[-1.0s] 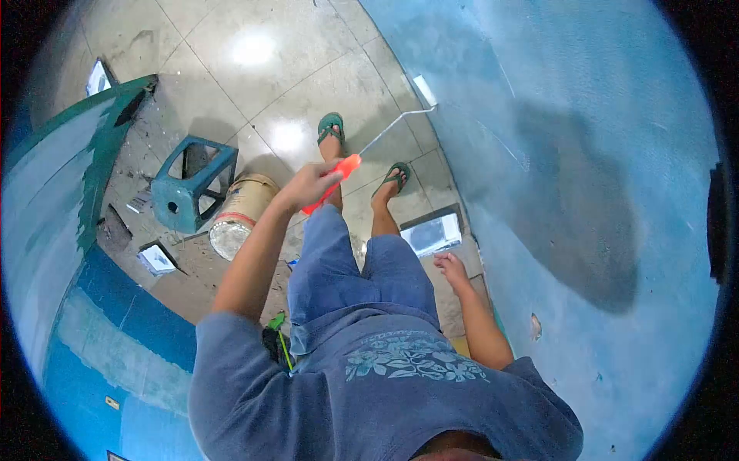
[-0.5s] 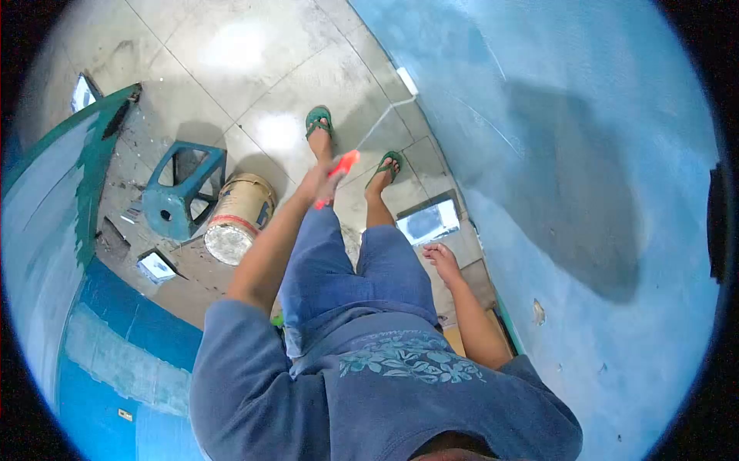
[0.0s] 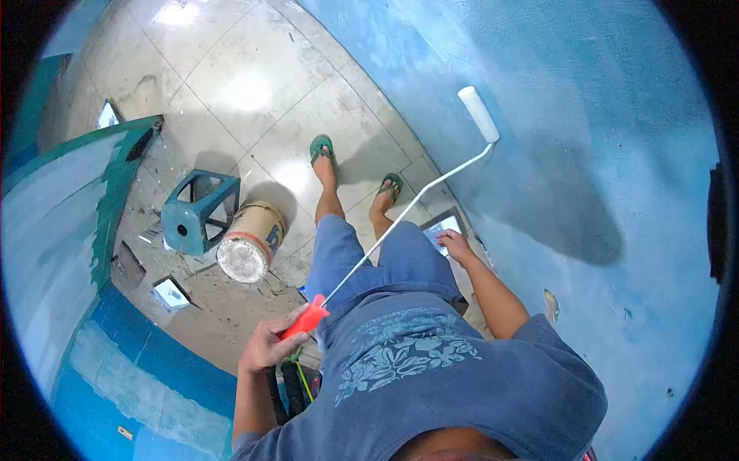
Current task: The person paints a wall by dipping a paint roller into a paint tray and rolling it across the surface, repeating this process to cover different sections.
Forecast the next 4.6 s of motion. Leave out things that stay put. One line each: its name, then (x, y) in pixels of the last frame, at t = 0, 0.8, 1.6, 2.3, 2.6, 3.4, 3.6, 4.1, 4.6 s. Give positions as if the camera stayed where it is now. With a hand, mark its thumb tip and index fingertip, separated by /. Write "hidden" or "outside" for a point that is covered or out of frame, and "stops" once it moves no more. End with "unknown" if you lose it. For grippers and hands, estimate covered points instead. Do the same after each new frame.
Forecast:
long paint roller with orange handle: (398, 220) (336, 176) (318, 109) (372, 159) (302, 89) (415, 222) (384, 191) (341, 126) (303, 71)
left hand: (307, 333)/(306, 302) (328, 305)/(314, 286) (313, 162)/(310, 148) (329, 258)/(327, 238) (297, 157)/(301, 147) (363, 315)/(363, 297) (350, 273)/(357, 274) (326, 174)/(335, 179) (296, 106)/(307, 110)
right hand: (442, 239)/(436, 239) (444, 231)/(438, 230) (432, 229)/(428, 228) (404, 225)/(399, 225) (376, 259)/(361, 259) (532, 406)/outside (532, 393)/outside (410, 207)/(399, 205) (432, 230)/(428, 232)

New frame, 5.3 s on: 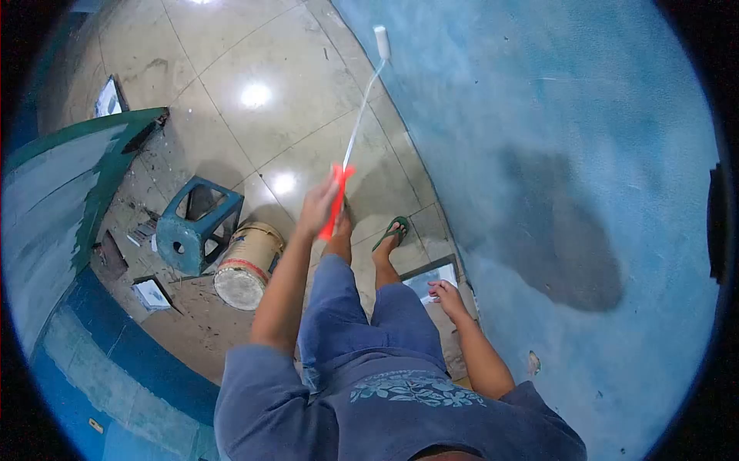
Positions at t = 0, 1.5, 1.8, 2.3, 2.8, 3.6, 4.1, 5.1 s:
long paint roller with orange handle: (356, 130) (432, 261) (405, 169) (447, 326) (432, 294) (455, 326) (471, 304) (487, 345)
left hand: (336, 185)/(342, 179) (386, 353)/(384, 329) (391, 226)/(393, 207) (397, 380)/(397, 362) (404, 339)/(405, 335) (428, 368)/(429, 352) (424, 381)/(420, 366) (438, 399)/(439, 383)
right hand: (435, 288)/(429, 286) (449, 318)/(445, 313) (454, 328)/(450, 323) (453, 335)/(450, 331) (445, 343)/(443, 338) (452, 344)/(448, 339) (465, 333)/(460, 330) (463, 325)/(459, 323)

